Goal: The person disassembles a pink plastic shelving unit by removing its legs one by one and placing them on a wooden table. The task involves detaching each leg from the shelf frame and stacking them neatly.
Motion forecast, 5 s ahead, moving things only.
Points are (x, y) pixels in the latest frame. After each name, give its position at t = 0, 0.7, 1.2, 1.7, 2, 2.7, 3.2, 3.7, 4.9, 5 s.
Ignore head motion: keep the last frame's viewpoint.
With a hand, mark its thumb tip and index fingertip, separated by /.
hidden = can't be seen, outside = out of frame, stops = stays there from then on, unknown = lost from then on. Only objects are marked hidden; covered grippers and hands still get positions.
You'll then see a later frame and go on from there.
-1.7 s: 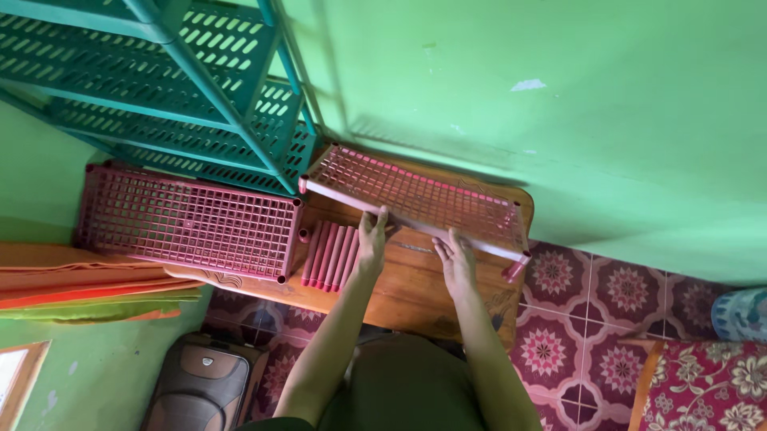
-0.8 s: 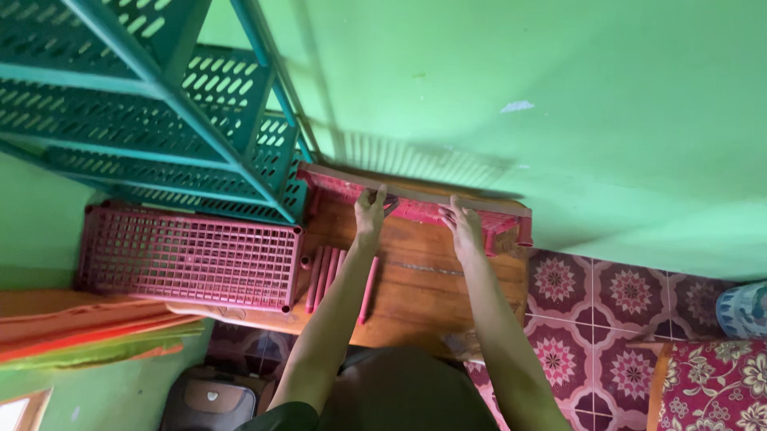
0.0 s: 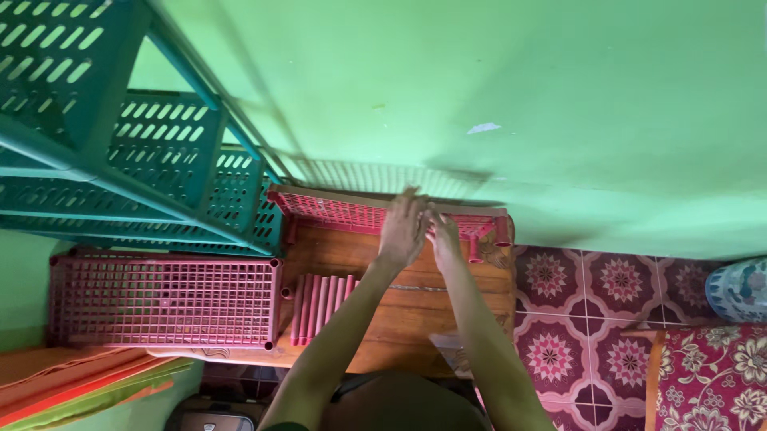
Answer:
pink lattice shelf panel: (386, 213) (375, 207) (367, 209) (367, 216) (375, 213) (382, 199) stops
short pink plastic leg: (503, 232) (494, 227) (489, 243) (484, 259) (499, 268) (487, 276) (451, 324) (360, 348) (284, 307) (282, 308)
left hand: (426, 216)/(423, 198) (474, 218)/(489, 205) (467, 210)/(473, 205) (469, 209)/(474, 192) (477, 227)/(477, 198) (486, 272)/(480, 262) (448, 320)/(439, 306) (364, 354)/(356, 339) (310, 342)/(290, 317) (309, 340)/(290, 317)
right hand: (432, 205)/(424, 211) (507, 220)/(496, 218) (482, 204)/(482, 215) (492, 240)/(483, 254) (508, 245)/(499, 263) (497, 256)/(484, 260) (451, 303)/(445, 293) (362, 341)/(361, 330) (285, 304)/(285, 293) (284, 307)/(284, 296)

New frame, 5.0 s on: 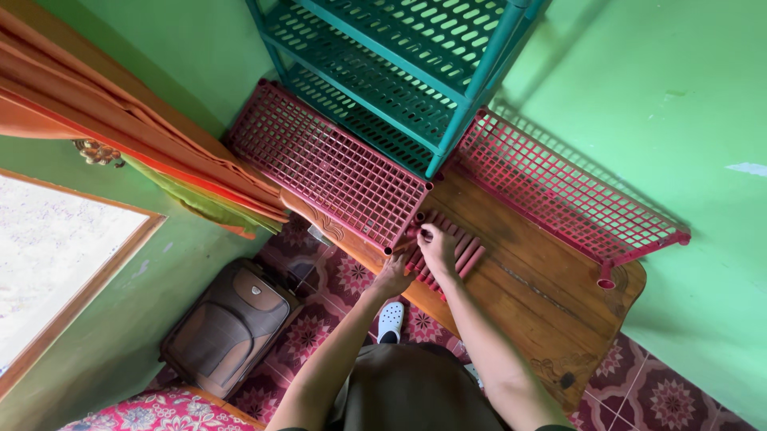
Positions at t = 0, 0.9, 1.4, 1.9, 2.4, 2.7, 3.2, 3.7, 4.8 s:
pink lattice shelf panel: (558, 194) (558, 194) (558, 194) (558, 194) (558, 194) (563, 195) (591, 210) stops
short pink plastic leg: (606, 277) (606, 277) (606, 277) (606, 277) (615, 276) (616, 278) (629, 291) (643, 307) (480, 261)
left hand: (420, 273)/(411, 244) (464, 253)/(457, 255) (566, 281)/(555, 278) (603, 285)/(583, 266) (624, 284)/(599, 262) (625, 288)/(619, 267) (639, 288)/(630, 274) (643, 303)/(643, 288) (474, 269)/(472, 252)
right hand: (418, 233)/(422, 224) (467, 251)/(468, 251) (564, 289)/(565, 288) (626, 296)/(621, 293) (630, 271)/(646, 258) (625, 267)/(630, 264) (649, 279)/(657, 277) (654, 303)/(643, 300) (480, 262)/(486, 253)

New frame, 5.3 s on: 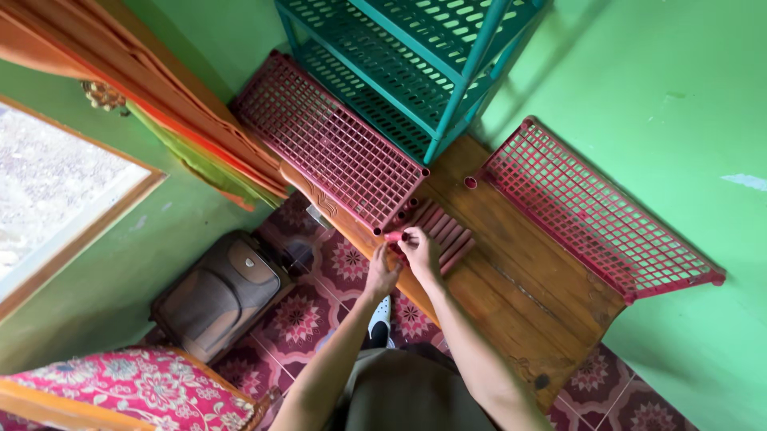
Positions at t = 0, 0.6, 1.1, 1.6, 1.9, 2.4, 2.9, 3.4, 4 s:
pink lattice shelf panel: (587, 215) (587, 215) (587, 215) (587, 215) (569, 210) (577, 211) stops
short pink plastic leg: (397, 237) (397, 228) (392, 216) stops
short pink plastic leg: (473, 181) (473, 181) (473, 181) (473, 181) (467, 167) (469, 171) (471, 168) (470, 183) (442, 225)
left hand: (404, 258)/(385, 235) (398, 245)/(389, 230) (427, 237)/(421, 231) (466, 179)/(453, 165) (471, 178)/(461, 163) (468, 186)/(467, 173) (472, 184)/(466, 170) (469, 195)/(465, 184) (443, 235)/(442, 217)
right hand: (399, 240)/(404, 232) (394, 234)/(397, 225) (435, 220)/(438, 218) (469, 188)/(485, 170) (472, 195)/(481, 172) (476, 198)/(485, 169) (476, 196)/(487, 169) (475, 195)/(491, 172) (445, 227)/(446, 221)

